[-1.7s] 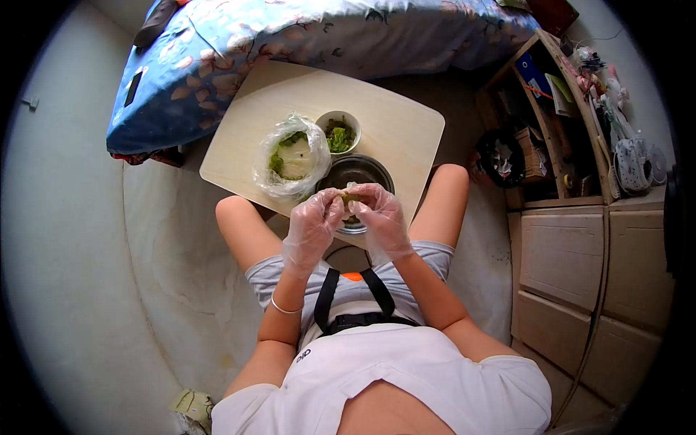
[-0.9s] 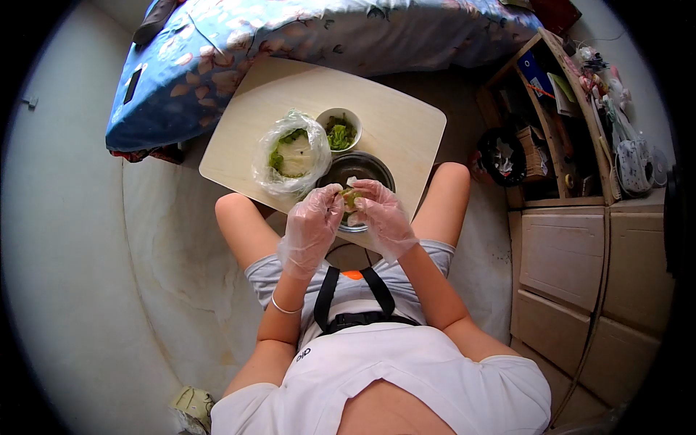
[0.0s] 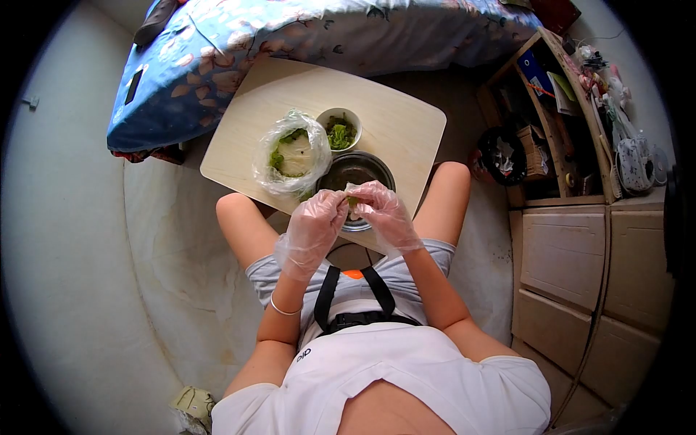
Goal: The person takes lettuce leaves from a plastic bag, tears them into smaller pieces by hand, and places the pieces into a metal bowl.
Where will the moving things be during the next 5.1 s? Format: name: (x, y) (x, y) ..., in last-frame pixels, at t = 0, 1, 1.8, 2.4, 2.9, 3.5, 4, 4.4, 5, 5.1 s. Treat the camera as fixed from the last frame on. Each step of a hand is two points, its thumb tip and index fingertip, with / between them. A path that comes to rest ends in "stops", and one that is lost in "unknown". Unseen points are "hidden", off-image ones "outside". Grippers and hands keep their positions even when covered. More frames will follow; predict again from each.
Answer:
small green lettuce piece: (350, 199) (351, 199) (352, 199) (372, 200) (372, 207) (361, 200) (349, 200) stops
left hand: (345, 205)/(344, 197) (345, 202)/(347, 202) (341, 198)/(347, 199) (326, 157)/(329, 161) (335, 119)/(333, 118) (356, 205)/(355, 197) (349, 208)/(349, 193) (351, 208)/(350, 194) (345, 203)/(345, 201) (344, 202)/(346, 203)
right hand: (358, 206)/(351, 192) (359, 203)/(353, 195) (361, 197)/(360, 190) (376, 185)/(367, 183) (370, 208)/(362, 195) (364, 202)/(353, 194) (354, 203)/(345, 195) (355, 203)/(347, 196) (350, 207)/(348, 195) (349, 208)/(348, 195)

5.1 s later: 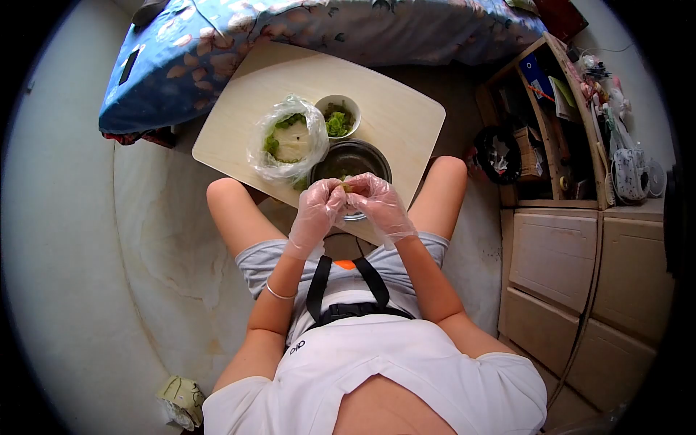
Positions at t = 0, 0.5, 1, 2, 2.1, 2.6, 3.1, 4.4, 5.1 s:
left hand: (342, 189)/(343, 191) (341, 190)/(348, 193) (342, 188)/(347, 195) (341, 195)/(351, 198) (341, 194)/(352, 199) (345, 196)/(352, 206) (348, 200)/(351, 211) (348, 189)/(350, 182) (341, 181)/(343, 175)
right hand: (347, 196)/(346, 183) (353, 196)/(349, 183) (354, 195)/(350, 180) (361, 194)/(357, 192) (364, 186)/(360, 183) (351, 204)/(355, 201) (352, 200)/(351, 195) (383, 172)/(372, 166) (372, 171)/(365, 168)

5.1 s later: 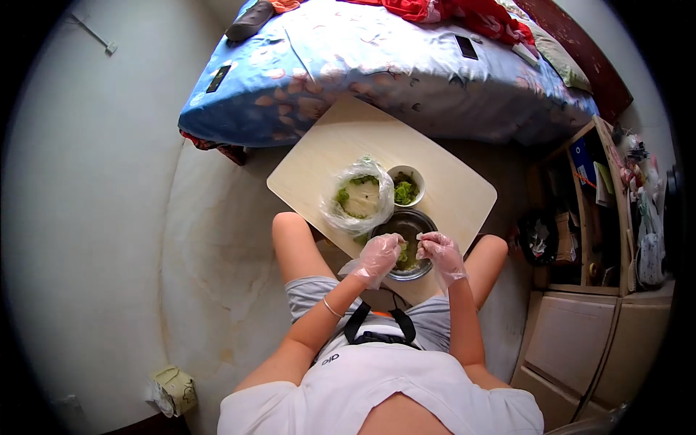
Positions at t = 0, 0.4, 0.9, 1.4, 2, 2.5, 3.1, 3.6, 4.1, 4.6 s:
small green lettuce piece: hidden hidden hidden hidden hidden hidden (389, 232) (404, 241) (403, 248) (402, 254)
left hand: (398, 245)/(401, 240) (401, 249)/(405, 243) (403, 256)/(402, 252) (372, 243)/(373, 240) (347, 197)/(346, 197) (346, 193)/(347, 193) (394, 242)/(389, 224) (392, 245)/(394, 234) (394, 252)/(396, 244) (392, 253)/(393, 250)
right hand: (425, 242)/(420, 238) (432, 243)/(422, 237) (436, 180)/(427, 169) (417, 182)/(416, 178) (443, 235)/(432, 235) (424, 245)/(414, 245) (393, 239)/(392, 226) (401, 248)/(402, 233) (404, 255)/(403, 241) (402, 260)/(402, 248)

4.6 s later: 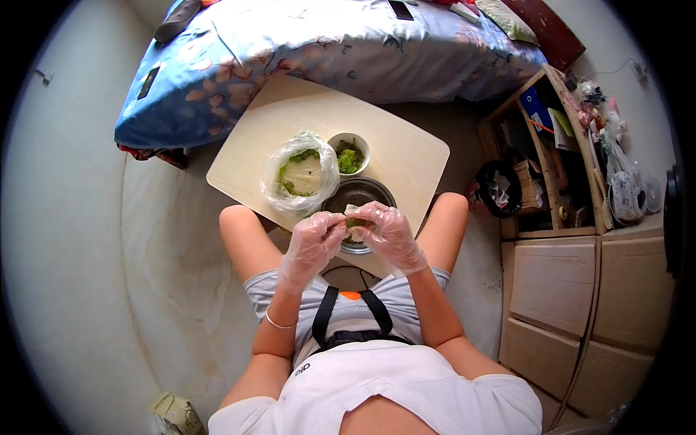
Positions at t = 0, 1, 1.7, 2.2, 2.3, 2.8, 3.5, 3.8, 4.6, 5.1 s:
left hand: (343, 224)/(344, 221) (339, 218)/(345, 219) (343, 224)/(341, 216) (344, 227)/(343, 221) (343, 228)/(343, 222) (346, 230)/(343, 219) (338, 223)/(340, 219) (337, 224)/(338, 219) (325, 216)/(325, 209) (337, 218)/(337, 212)
right hand: (355, 230)/(352, 216) (369, 214)/(355, 204) (359, 220)/(351, 208) (356, 223)/(351, 214) (355, 223)/(350, 214) (353, 227)/(349, 217) (362, 224)/(351, 215) (361, 227)/(352, 218) (368, 226)/(354, 216) (361, 221)/(352, 206)

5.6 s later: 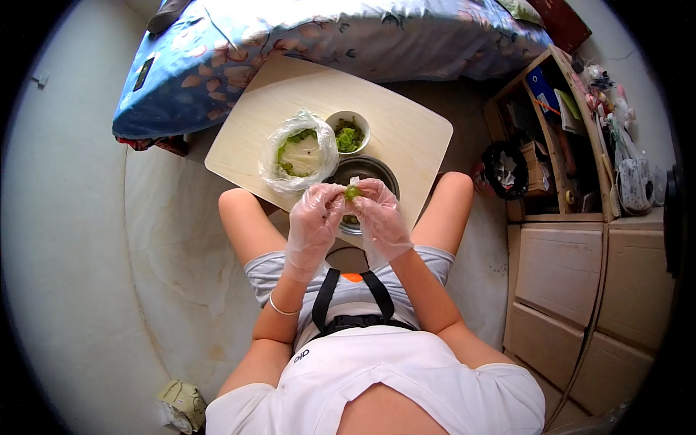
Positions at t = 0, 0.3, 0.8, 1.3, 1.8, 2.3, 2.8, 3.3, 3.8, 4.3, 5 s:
small green lettuce piece: (352, 192) (354, 193) (351, 197) (354, 196) (351, 200) (352, 201) (354, 200) (349, 202) (370, 200) (378, 210) (371, 209)
left hand: (341, 200)/(341, 190) (345, 202)/(345, 194) (343, 201)/(341, 195) (344, 206)/(344, 201) (343, 206)/(340, 200) (341, 205)/(345, 204) (346, 207)/(342, 203) (339, 201)/(344, 200) (325, 166)/(331, 167) (345, 121)/(340, 118) (336, 130)/(341, 132)
right hand: (359, 198)/(358, 186) (357, 201)/(360, 188) (356, 204)/(357, 191) (361, 202)/(360, 190) (357, 206)/(358, 195) (363, 202)/(356, 193) (356, 207)/(353, 194) (357, 203)/(354, 196) (365, 198)/(360, 193) (373, 214)/(365, 199) (374, 208)/(363, 199)

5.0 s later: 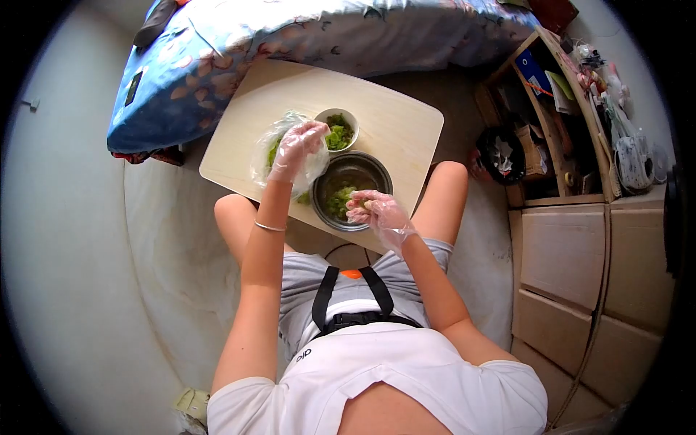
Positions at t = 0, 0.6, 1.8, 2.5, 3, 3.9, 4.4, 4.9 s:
small green lettuce piece: (363, 204) (344, 203) (342, 197) (342, 203) (341, 200) (344, 204) (338, 196) (336, 199)
left hand: (322, 129)/(328, 130) (332, 210)/(333, 201) (341, 207)/(336, 193) (334, 202)/(340, 207) (333, 200)/(340, 207) (337, 206)/(342, 205) (335, 198)/(337, 198) (336, 200)/(339, 202)
right hand: (366, 204)/(354, 196) (350, 204)/(339, 198) (346, 203)/(342, 197) (350, 207)/(343, 202) (345, 205)/(340, 201) (350, 201)/(344, 199) (345, 201)/(341, 188) (344, 202)/(340, 195)

